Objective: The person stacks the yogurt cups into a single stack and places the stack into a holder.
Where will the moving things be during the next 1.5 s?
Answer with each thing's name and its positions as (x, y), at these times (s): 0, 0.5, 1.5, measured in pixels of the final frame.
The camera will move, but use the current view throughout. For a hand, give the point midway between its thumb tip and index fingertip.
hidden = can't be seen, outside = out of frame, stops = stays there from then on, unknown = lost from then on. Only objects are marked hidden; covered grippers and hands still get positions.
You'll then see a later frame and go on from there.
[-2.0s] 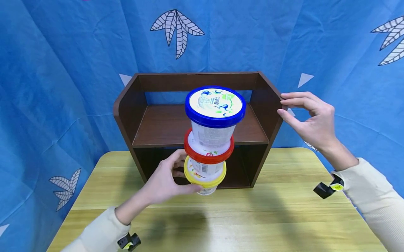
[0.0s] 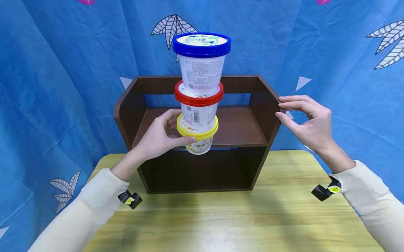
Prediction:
stack of three yogurt cups: (199, 95) (198, 92) (201, 87)
left hand: (193, 126) (192, 121) (195, 114)

